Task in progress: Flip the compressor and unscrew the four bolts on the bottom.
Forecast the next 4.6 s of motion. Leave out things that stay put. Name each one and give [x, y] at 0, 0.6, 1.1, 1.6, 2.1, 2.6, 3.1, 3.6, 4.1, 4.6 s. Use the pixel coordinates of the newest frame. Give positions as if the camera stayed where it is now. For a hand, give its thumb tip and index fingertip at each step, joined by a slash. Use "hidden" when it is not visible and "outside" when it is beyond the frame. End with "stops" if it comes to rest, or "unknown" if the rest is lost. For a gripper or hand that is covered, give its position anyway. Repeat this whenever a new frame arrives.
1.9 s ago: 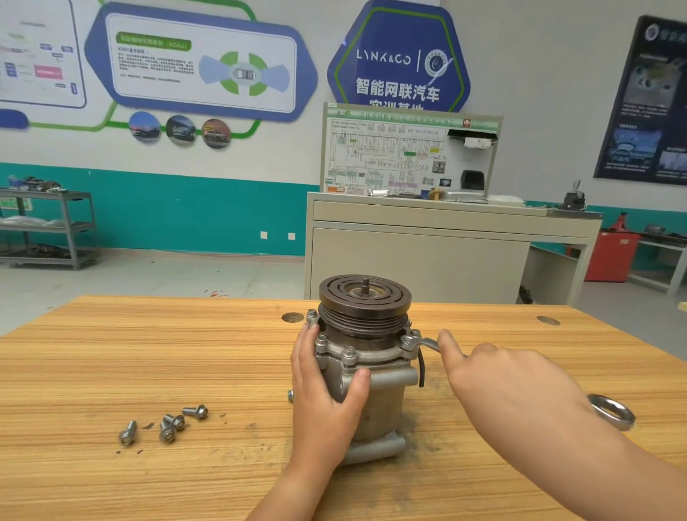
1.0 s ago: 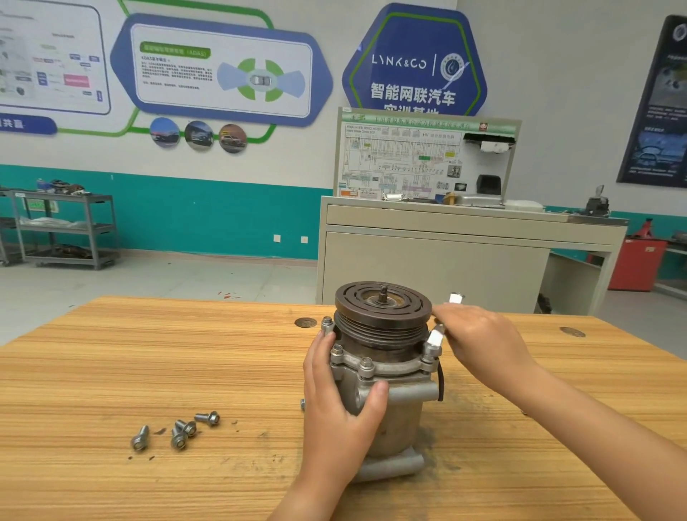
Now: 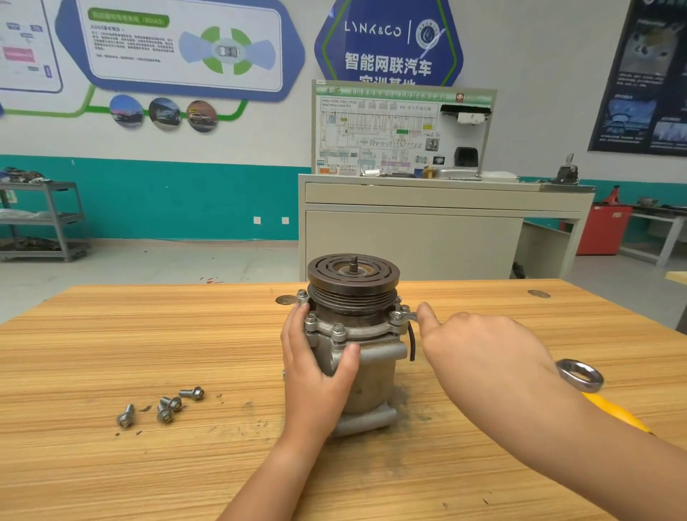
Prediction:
silver offset ring wrench: [414, 317] [405, 293] [448, 304] [420, 320] [426, 309] [409, 293] [437, 308] [422, 319] [418, 317] [421, 314]
right hand: [456, 338]/[407, 279] [425, 286]/[404, 281] [470, 319]/[441, 278] [464, 343]/[418, 282] [469, 298]/[410, 275] [425, 292]/[414, 289] [468, 321]/[431, 278] [463, 339]/[418, 279] [458, 342]/[416, 286] [471, 318]/[414, 277]

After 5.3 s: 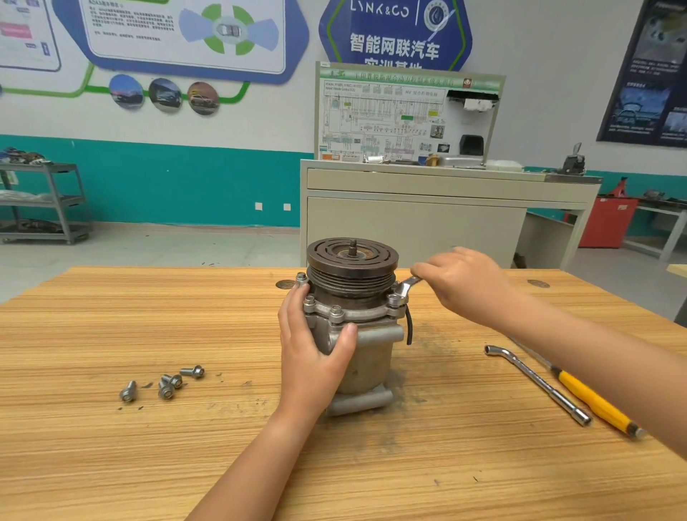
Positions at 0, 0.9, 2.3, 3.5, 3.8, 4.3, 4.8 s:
silver offset ring wrench: [412, 280] [442, 315] [428, 289] [427, 297] [412, 298] [424, 292] [405, 272]
left hand: [352, 324]/[311, 278] [351, 327]/[312, 280] [352, 326]/[313, 279] [351, 326]/[310, 284] [347, 328]/[311, 286] [343, 332]/[306, 284] [343, 337]/[304, 293]
right hand: [439, 271]/[418, 269] [455, 321]/[438, 277] [459, 280]/[426, 266] [468, 299]/[421, 266] [446, 315]/[414, 304] [468, 286]/[413, 261] [428, 262]/[404, 260]

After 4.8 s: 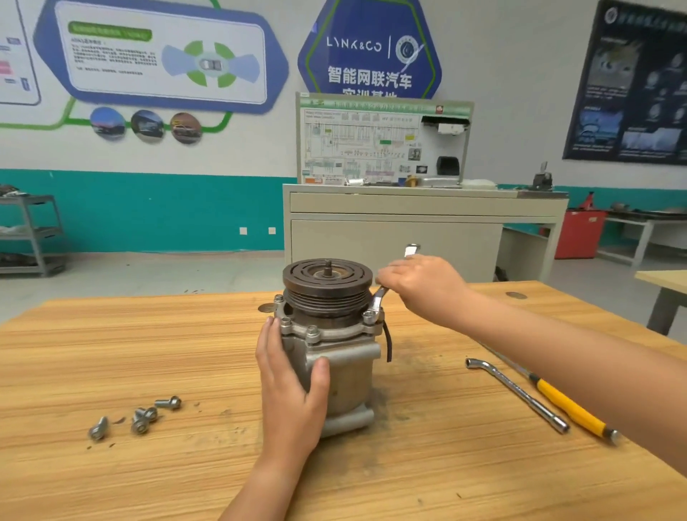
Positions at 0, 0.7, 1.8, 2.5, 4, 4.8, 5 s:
silver offset ring wrench: [382, 290] [406, 320] [392, 312] [402, 314] [394, 293] [404, 320] [396, 317]
left hand: [321, 358]/[281, 315] [336, 367]/[302, 315] [342, 370]/[304, 316] [356, 379]/[267, 316] [357, 389]/[276, 323] stops
right hand: [403, 279]/[380, 278] [425, 329]/[397, 289] [428, 317]/[386, 273] [450, 317]/[396, 282] [415, 283]/[394, 276] [426, 330]/[395, 286] [428, 326]/[392, 286]

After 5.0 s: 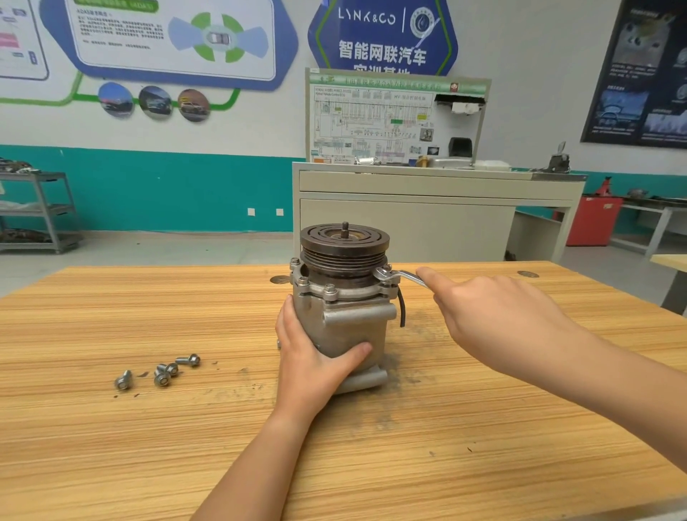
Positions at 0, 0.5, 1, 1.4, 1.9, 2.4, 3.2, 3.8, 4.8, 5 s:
silver offset ring wrench: [413, 278] [411, 277] [413, 263] [394, 257] [436, 276] [422, 276] [413, 262] [439, 238] [416, 268] [404, 258]
right hand: [445, 287]/[410, 248] [458, 282]/[414, 261] [436, 247]/[402, 241] [400, 255]/[393, 249] [461, 284]/[424, 244] [448, 277]/[424, 262] [434, 249]/[407, 246] [440, 258]/[430, 242] [453, 256]/[417, 249] [430, 242]/[406, 244]

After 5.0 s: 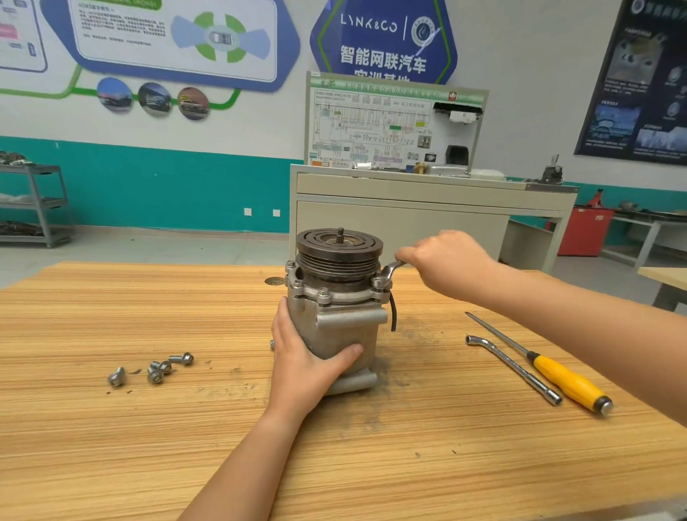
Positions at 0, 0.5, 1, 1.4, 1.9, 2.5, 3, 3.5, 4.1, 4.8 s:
silver offset ring wrench: [396, 264] [449, 232] [411, 285] [400, 281] [399, 265] [429, 254] [401, 280] [403, 273] [392, 254] [404, 280]
right hand: [421, 250]/[399, 250] [438, 253]/[428, 238] [430, 294]/[422, 296] [412, 294]/[407, 286] [425, 251]/[400, 249] [435, 278]/[422, 252] [440, 289]/[407, 262] [451, 264]/[396, 245] [400, 243]/[389, 235] [445, 290]/[405, 260]

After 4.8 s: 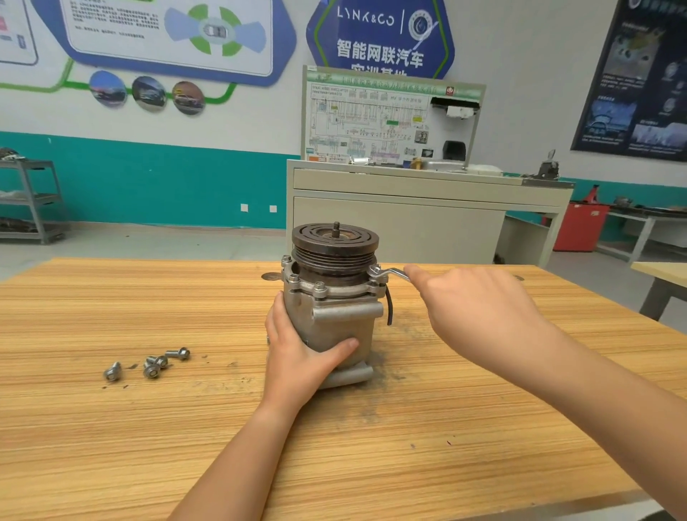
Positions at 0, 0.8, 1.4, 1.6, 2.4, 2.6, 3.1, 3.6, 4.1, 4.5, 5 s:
silver offset ring wrench: [400, 273] [404, 258] [447, 205] [418, 268] [398, 274] [395, 272] [407, 263] [385, 254] [406, 279] [393, 274] [397, 268]
right hand: [440, 283]/[401, 253] [439, 245]/[421, 248] [444, 225]/[430, 203] [432, 279]/[406, 249] [441, 284]/[409, 270] [432, 288]/[408, 280] [445, 251]/[413, 248] [389, 243]/[377, 237] [419, 290]/[395, 252] [437, 292]/[388, 242] [433, 265]/[385, 243]

